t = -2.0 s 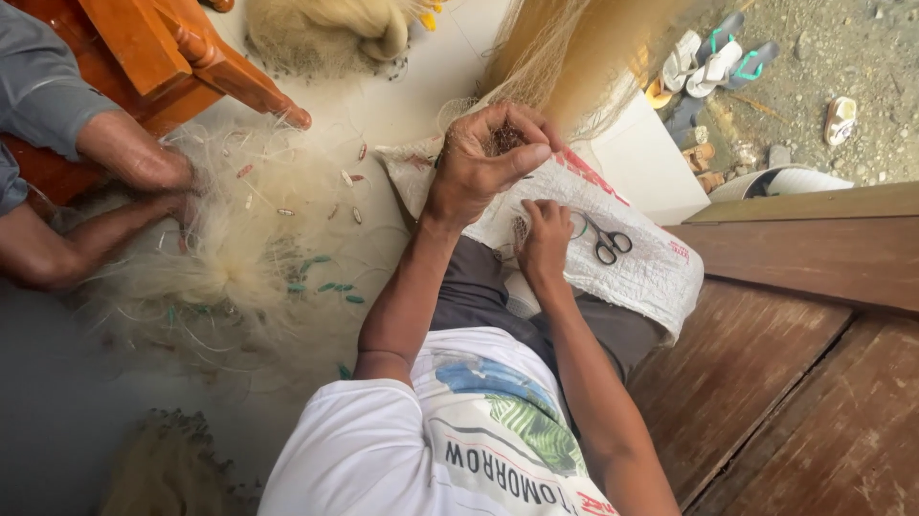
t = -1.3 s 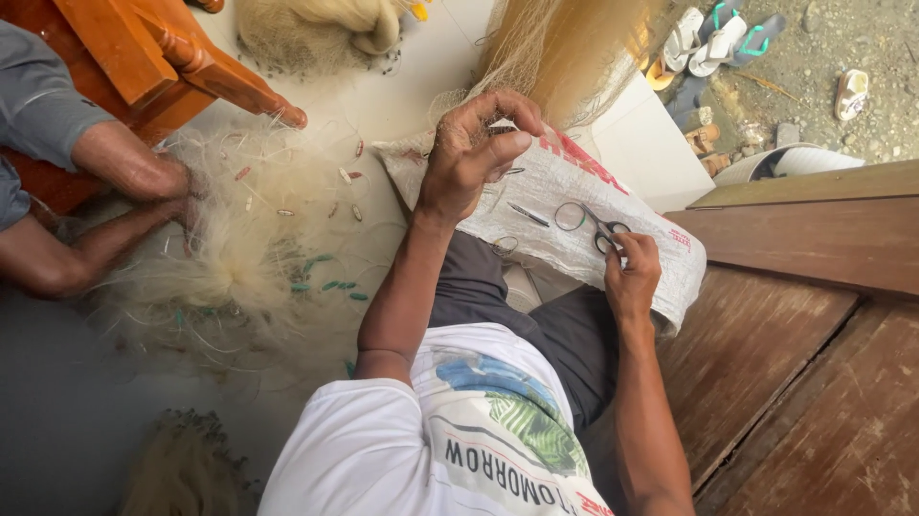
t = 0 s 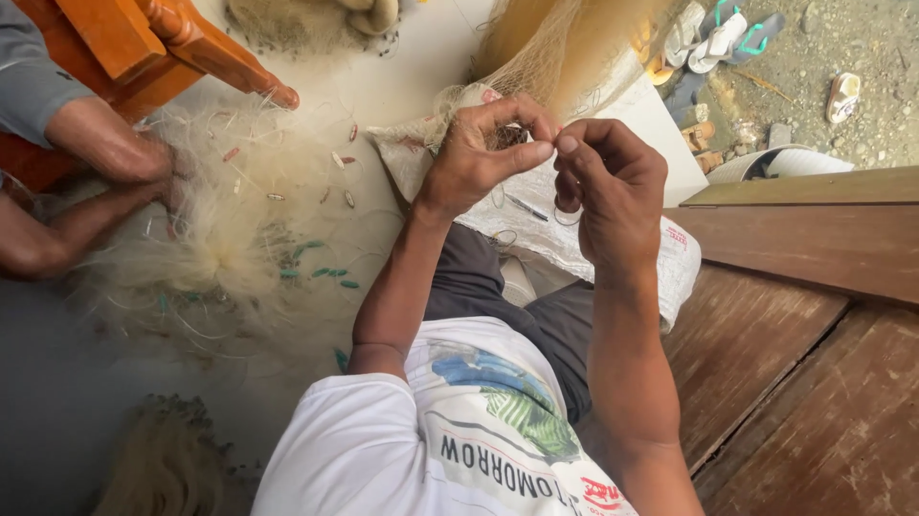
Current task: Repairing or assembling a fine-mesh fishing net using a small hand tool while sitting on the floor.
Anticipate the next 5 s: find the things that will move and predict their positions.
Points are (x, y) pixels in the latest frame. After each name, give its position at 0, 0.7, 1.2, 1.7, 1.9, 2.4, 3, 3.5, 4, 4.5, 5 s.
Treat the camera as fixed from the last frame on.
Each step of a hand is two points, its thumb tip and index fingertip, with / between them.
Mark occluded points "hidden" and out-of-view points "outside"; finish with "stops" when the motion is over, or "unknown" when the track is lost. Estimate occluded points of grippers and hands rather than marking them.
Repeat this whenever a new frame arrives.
fine-mesh fishing net: (543, 69) (547, 60) (539, 66) (517, 60) (520, 62) (530, 63) (521, 62) (516, 61) (522, 63) (549, 69) (536, 64)
left hand: (544, 153)/(544, 149) (550, 150)/(539, 127) (538, 142)/(544, 131) (529, 129)/(529, 123) (528, 134)/(530, 130) (531, 141)/(532, 136) (523, 130)/(526, 118) (536, 146)/(532, 112) (541, 168)/(541, 114) (541, 145)/(553, 134) (534, 147)/(533, 140)
right hand: (570, 140)/(566, 139) (559, 151)/(563, 150) (556, 154)/(556, 150) (574, 130)/(561, 127) (552, 133)/(550, 137) (558, 134)/(555, 131) (548, 138)/(550, 139) (549, 139)/(549, 141) (611, 195)/(613, 197) (617, 248)/(620, 231) (617, 249)/(624, 224)

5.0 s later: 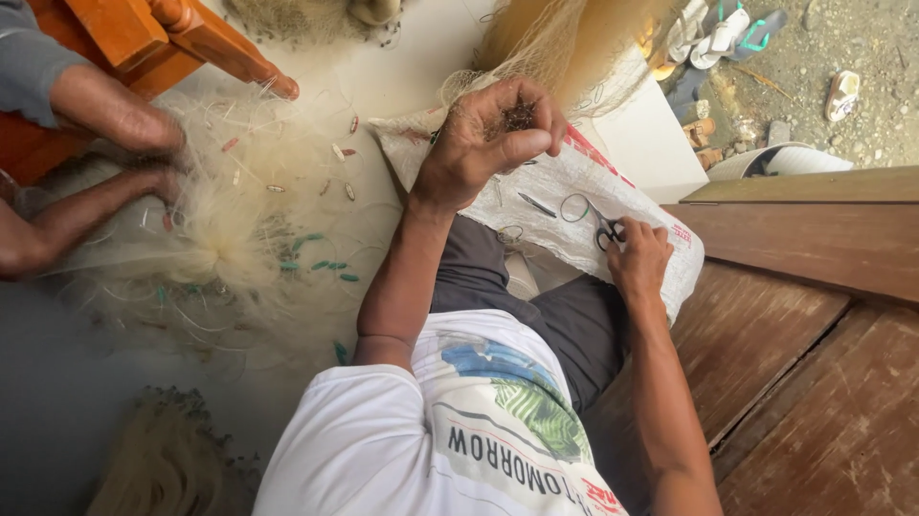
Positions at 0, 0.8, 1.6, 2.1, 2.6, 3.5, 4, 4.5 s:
fine-mesh fishing net: (546, 57) (527, 57) (507, 52) (508, 52) (507, 53) (525, 47) stops
black-handled scissors: (606, 228) hidden (471, 168) (478, 178) (478, 188) (536, 179) (517, 158) (534, 154)
left hand: (542, 143)/(541, 135) (534, 153)/(538, 143) (522, 154)/(524, 135) (524, 156)/(521, 138) (523, 155)/(523, 137) (536, 128)/(545, 99) (540, 140)/(547, 114) (538, 140)/(546, 114)
right hand: (613, 245)/(620, 220) (668, 209)/(608, 174) (612, 194)/(563, 162) (604, 195)/(561, 156) (599, 196)/(560, 156) (582, 185)/(600, 139) (555, 165)/(578, 126) (555, 160)/(579, 124)

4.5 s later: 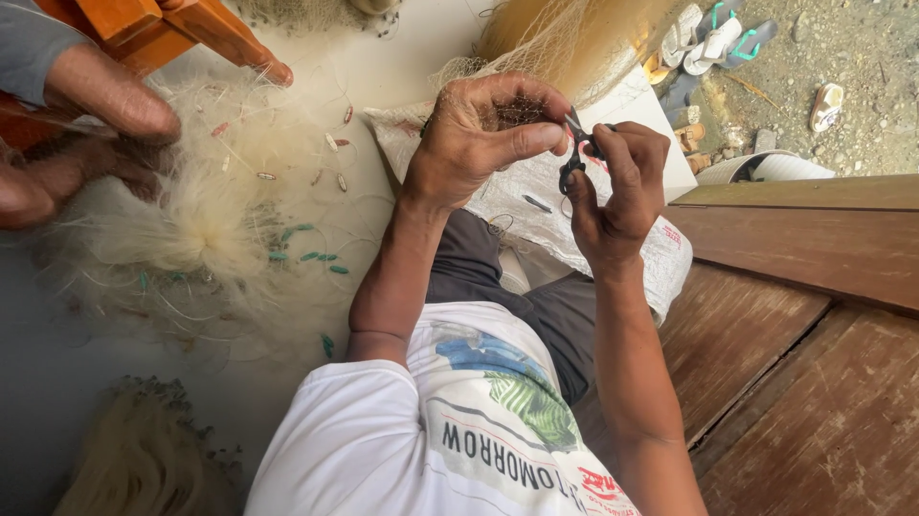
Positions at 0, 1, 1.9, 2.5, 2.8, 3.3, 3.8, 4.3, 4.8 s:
fine-mesh fishing net: (546, 52) (564, 45) (563, 48) (552, 38) (565, 30) (563, 49) (574, 50) stops
black-handled scissors: (579, 148) (595, 148) (598, 147) (612, 155) (609, 150) (613, 149) (605, 161) (606, 154) (611, 152)
left hand: (553, 141)/(562, 115) (541, 135)/(582, 97) (539, 144)/(579, 102) (536, 121)/(578, 79) (543, 100)/(585, 67) (541, 138)/(595, 113) (552, 142)/(609, 112) stops
right hand: (565, 162)/(593, 128) (579, 165)/(615, 132) (585, 162)/(616, 133) (595, 167)/(625, 138) (593, 171)/(624, 135) (600, 169)/(635, 130) (586, 181)/(628, 145) (585, 175)/(625, 142) (591, 173)/(626, 140)

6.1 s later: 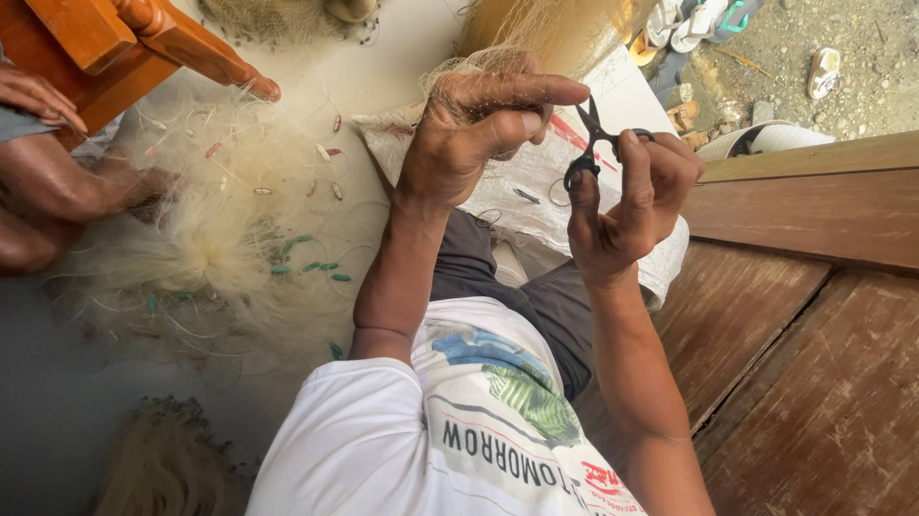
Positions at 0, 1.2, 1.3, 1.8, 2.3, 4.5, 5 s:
black-handled scissors: (595, 139) (600, 136) (600, 136) (598, 136) (634, 202) (622, 248) (622, 248)
left hand: (531, 132)/(573, 96) (543, 132)/(586, 95) (542, 133)/(583, 94) (540, 135)/(582, 95) (547, 115)/(544, 85) (526, 104)/(521, 88) (541, 112)/(534, 85)
right hand: (583, 166)/(618, 136) (581, 163)/(622, 135) (581, 161)/(620, 134) (584, 158)/(615, 136) (625, 216)/(648, 197) (803, 267)/(824, 242) unknown

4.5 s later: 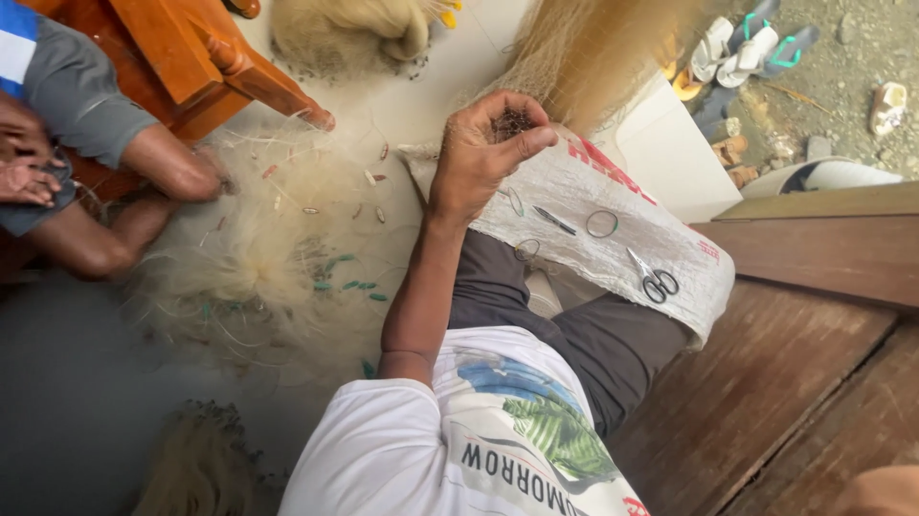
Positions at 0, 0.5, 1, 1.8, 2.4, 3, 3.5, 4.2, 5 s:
fine-mesh fishing net: (546, 66) (555, 64) (560, 64) (544, 64) (529, 57) (535, 66) (518, 68) (516, 61) (516, 68)
black netting needle: (556, 221) (556, 221) (556, 221) (553, 223) (631, 288) (576, 156) (562, 135) (559, 141) (553, 151)
left hand: (551, 138)/(547, 123) (565, 145)/(559, 120) (551, 144)/(550, 126) (546, 143)/(540, 126) (542, 150)/(533, 131) (550, 161)/(546, 138) (524, 144)/(523, 130) (526, 141)/(528, 112) (531, 137)/(536, 127)

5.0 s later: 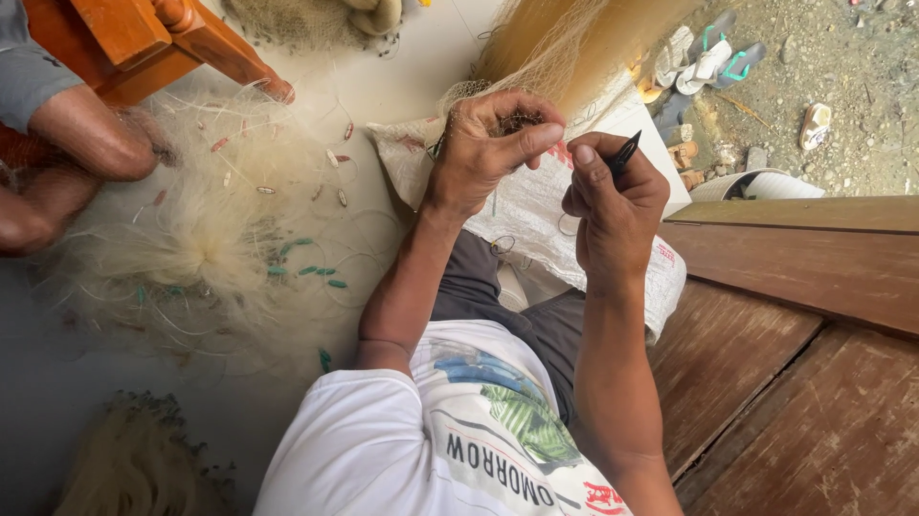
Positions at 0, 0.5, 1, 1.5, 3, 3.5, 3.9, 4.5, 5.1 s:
fine-mesh fishing net: (546, 66) (542, 72) (549, 71) (553, 80) (556, 71) (549, 75) (545, 78) (542, 76) (532, 81)
black netting needle: (622, 158) (616, 177) (655, 196) hidden (627, 166) (610, 169) (599, 177) (675, 218) (569, 133)
left hand: (554, 138)/(559, 128) (556, 145)/(559, 135) (561, 143)/(566, 135) (570, 149)/(573, 139) (561, 152)/(565, 136) (552, 141)/(560, 134) (556, 145)/(558, 138) (553, 142)/(557, 136) (536, 148)/(564, 140)
right hand: (587, 152)/(579, 146) (607, 157)/(602, 127) (660, 169)/(662, 143) (720, 51)/(737, 6) (638, 129)/(649, 108) (613, 129)/(622, 108) (606, 136)/(616, 116) (718, 167)/(720, 152) (589, 88)/(602, 65)

